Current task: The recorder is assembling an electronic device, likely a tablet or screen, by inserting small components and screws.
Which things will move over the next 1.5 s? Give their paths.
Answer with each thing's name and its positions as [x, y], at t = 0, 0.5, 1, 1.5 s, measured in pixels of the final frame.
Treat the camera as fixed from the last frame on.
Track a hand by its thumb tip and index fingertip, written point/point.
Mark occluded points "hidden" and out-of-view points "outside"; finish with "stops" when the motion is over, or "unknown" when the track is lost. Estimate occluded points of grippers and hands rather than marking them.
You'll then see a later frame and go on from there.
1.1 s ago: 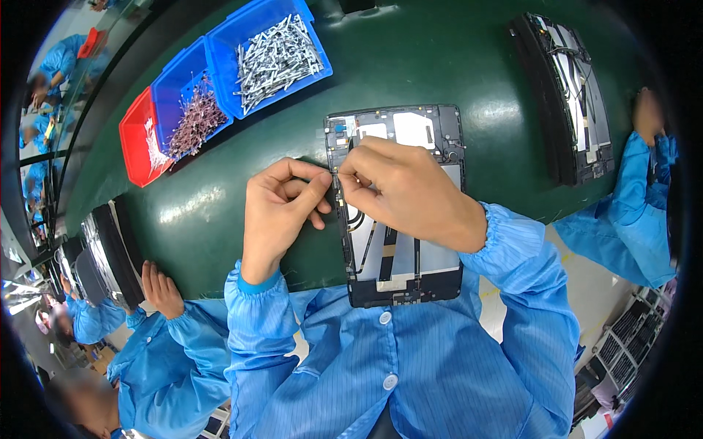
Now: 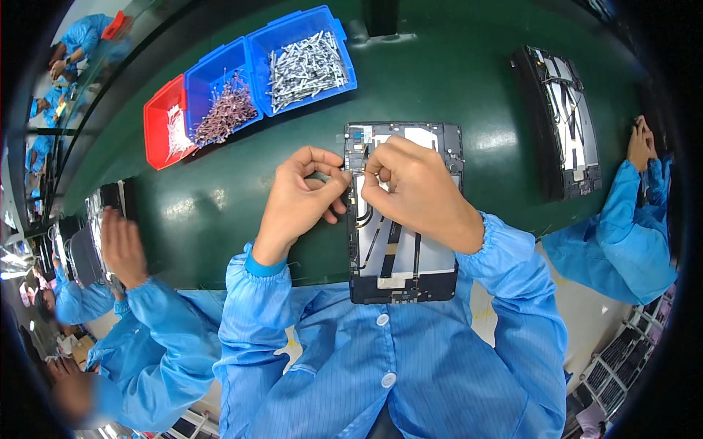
left hand: [346, 175]/[339, 165] [356, 180]/[345, 172] [346, 155]/[337, 156] [322, 141]/[327, 137]
right hand: [372, 179]/[378, 173] [340, 78]/[345, 73] [320, 72]/[323, 67] [354, 151]/[358, 149]

